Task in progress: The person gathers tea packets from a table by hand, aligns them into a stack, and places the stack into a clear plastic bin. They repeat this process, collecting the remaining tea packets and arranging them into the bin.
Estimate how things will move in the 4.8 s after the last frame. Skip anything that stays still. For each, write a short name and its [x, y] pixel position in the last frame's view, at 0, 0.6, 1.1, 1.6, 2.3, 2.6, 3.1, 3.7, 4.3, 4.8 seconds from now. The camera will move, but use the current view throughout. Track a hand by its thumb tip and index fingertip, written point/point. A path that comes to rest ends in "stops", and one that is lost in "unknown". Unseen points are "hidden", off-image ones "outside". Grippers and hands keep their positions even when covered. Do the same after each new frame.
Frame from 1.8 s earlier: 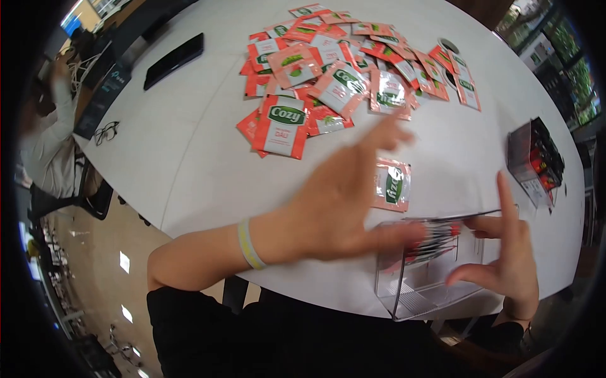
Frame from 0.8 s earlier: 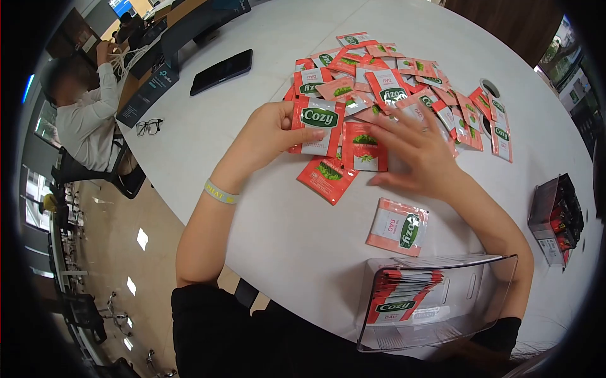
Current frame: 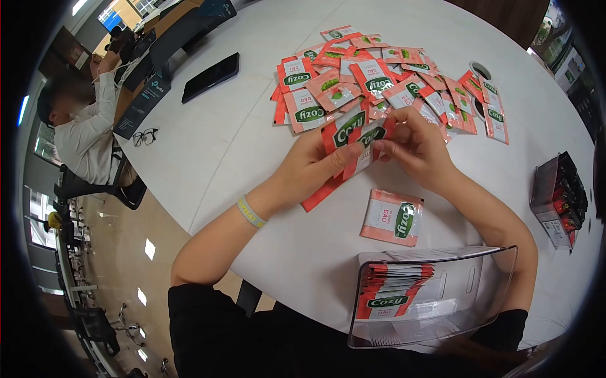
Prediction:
stack of red tea packets: [347, 140] [286, 95] [277, 101] [338, 147] [334, 144] [311, 110] [299, 108] [333, 139] [336, 135] [308, 115]
red strawberry tea packet: [319, 194] [319, 194] [339, 150] hidden hidden hidden hidden hidden hidden hidden
left hand: [360, 150]/[357, 127] [283, 87]/[296, 80] [285, 92]/[299, 87] [353, 184]/[334, 122] [325, 153]/[336, 122] [319, 113]/[314, 104] [303, 109]/[309, 100] [334, 149]/[347, 142] [330, 128]/[349, 131] [292, 94]/[328, 99]
right hand: [379, 142]/[381, 125] [359, 199]/[341, 157] [363, 175]/[361, 142] [359, 173]/[354, 155] [371, 138]/[380, 120] [364, 123]/[374, 102] [391, 126]/[373, 116] [383, 153]/[370, 158] [388, 107]/[382, 92] [391, 108]/[409, 96]

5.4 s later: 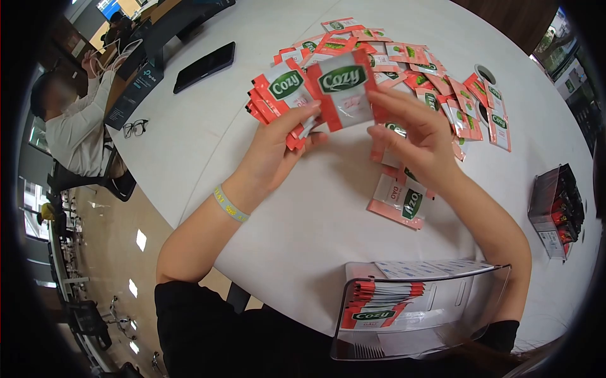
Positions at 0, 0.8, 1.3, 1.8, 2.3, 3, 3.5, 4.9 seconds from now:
stack of red tea packets: [286, 99] [308, 105] [296, 102] [295, 102] [294, 104] [343, 144] [333, 140] [354, 159]
left hand: [307, 100]/[314, 90] [317, 127]/[333, 104] [308, 119]/[323, 98] [303, 118]/[321, 94] [300, 108]/[317, 93] [354, 188]/[354, 114] [344, 183]/[345, 118] [365, 204]/[374, 136]
right hand: [374, 137]/[369, 94] [404, 103]/[415, 94] [408, 99]/[415, 73] [410, 98]/[400, 74] [405, 112]/[389, 89] [408, 111]/[399, 84] [434, 108]/[437, 96] [369, 179]/[370, 91]

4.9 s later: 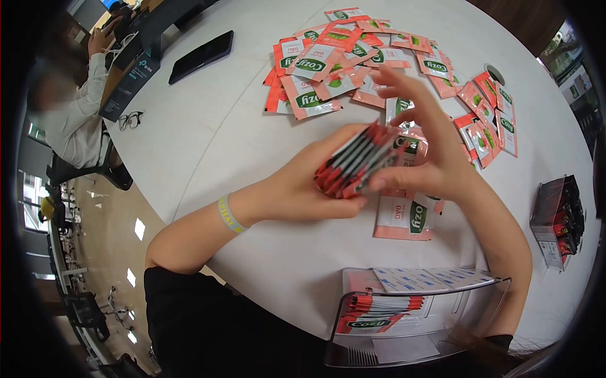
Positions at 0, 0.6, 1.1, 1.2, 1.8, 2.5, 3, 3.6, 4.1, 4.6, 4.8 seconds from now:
stack of red tea packets: [356, 161] [345, 121] [352, 138] [348, 137] [399, 119] [383, 336] [383, 318] [379, 320] [382, 324] [386, 329] [362, 333]
left hand: [365, 210]/[378, 136] [339, 159]/[305, 99] [362, 168]/[325, 94] [358, 156]/[329, 96] [369, 159]/[349, 97] [369, 227]/[388, 166] [359, 239]/[399, 191] [357, 223]/[397, 187] outside/[370, 347] [341, 362]/[374, 332] [343, 367]/[391, 324]
right hand: [371, 183]/[377, 87] [334, 150]/[341, 106] [344, 167]/[339, 101] [346, 166]/[342, 112] [387, 158]/[387, 109] [366, 359]/[384, 319] [367, 347]/[404, 291] [385, 329]/[403, 299] [374, 343]/[399, 293] [380, 349]/[416, 303] [379, 359]/[405, 307]

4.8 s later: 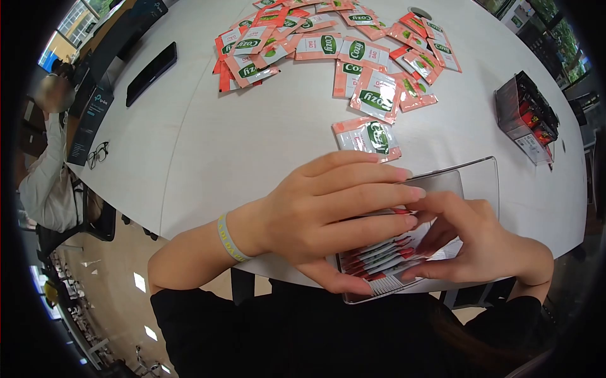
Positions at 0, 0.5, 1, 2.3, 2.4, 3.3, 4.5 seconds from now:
stack of red tea packets: [379, 253] [385, 251] [338, 256] stops
stack of red tea packets: hidden hidden hidden [295, 95] [296, 93] [283, 67] [241, 76]
left hand: [376, 292]/[402, 226] [367, 309]/[405, 240] [299, 235]/[343, 102] [297, 84]/[318, 80] [299, 82]/[320, 79] [300, 67]/[311, 61] [234, 55]/[259, 51]
right hand: [411, 282]/[409, 212] [436, 260]/[433, 239] [449, 76]/[450, 69] [406, 34]/[415, 33] [405, 35]/[414, 37] [374, 135]/[309, 85] [287, 32]/[284, 7]

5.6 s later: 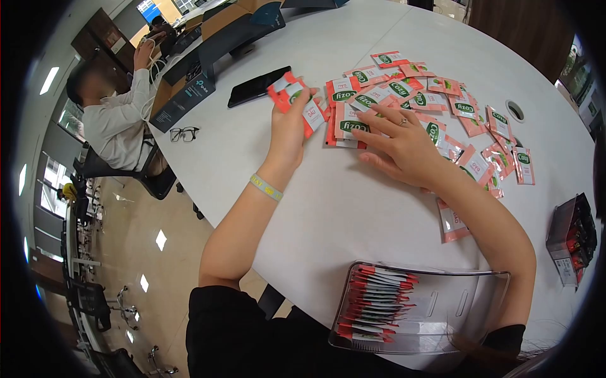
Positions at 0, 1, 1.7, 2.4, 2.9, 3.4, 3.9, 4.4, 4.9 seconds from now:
stack of red tea packets: [298, 102] [326, 123] [351, 128] [361, 136] [329, 104] [331, 106] [348, 134] [320, 101] [352, 126]
red Cozy tea packet: hidden hidden hidden [359, 113] [359, 132] [357, 155] [374, 177] [363, 108] hidden
left hand: [303, 87]/[302, 79] [337, 109]/[349, 109] [357, 148]/[365, 116] [356, 149]/[371, 123] [350, 119]/[342, 93] [352, 118]/[345, 98] [362, 159]/[365, 132] [345, 110]/[344, 96] [376, 143]/[375, 122]
right hand: [363, 153]/[368, 137] [366, 159]/[371, 139] [369, 142]/[372, 127] [375, 141]/[381, 115] [368, 161]/[367, 139] [373, 165]/[370, 153] [375, 156]/[362, 154] [385, 128]/[384, 92] [367, 144]/[369, 97]

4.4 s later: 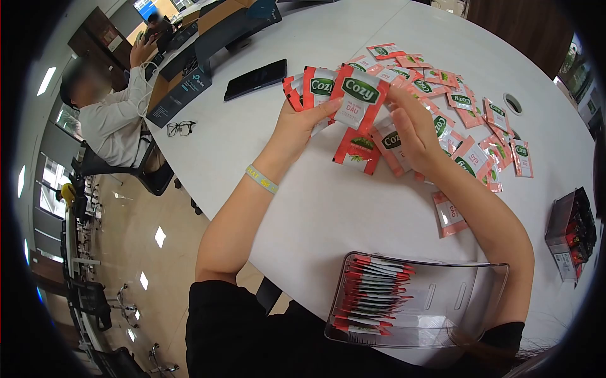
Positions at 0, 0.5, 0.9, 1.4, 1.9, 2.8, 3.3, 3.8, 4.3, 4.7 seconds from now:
stack of red tea packets: [314, 92] [347, 116] [367, 130] [367, 139] [360, 134] [482, 247] [419, 297] [377, 272] [384, 270] [371, 270]
left hand: [340, 100]/[338, 86] [371, 132]/[371, 112] [391, 160]/[380, 122] [392, 151]/[383, 125] [383, 148]/[383, 123] [369, 359]/[376, 281] [370, 340]/[370, 298] [364, 341]/[363, 306] [343, 323]/[356, 308] [340, 310]/[355, 299]
right hand: [380, 118]/[379, 81] [362, 134]/[364, 87] [358, 168]/[368, 93] [359, 163]/[364, 98] [369, 160]/[358, 92] [474, 276]/[481, 232] [433, 309]/[430, 281] [397, 280]/[361, 237] [423, 285]/[397, 261] [402, 289]/[396, 275]

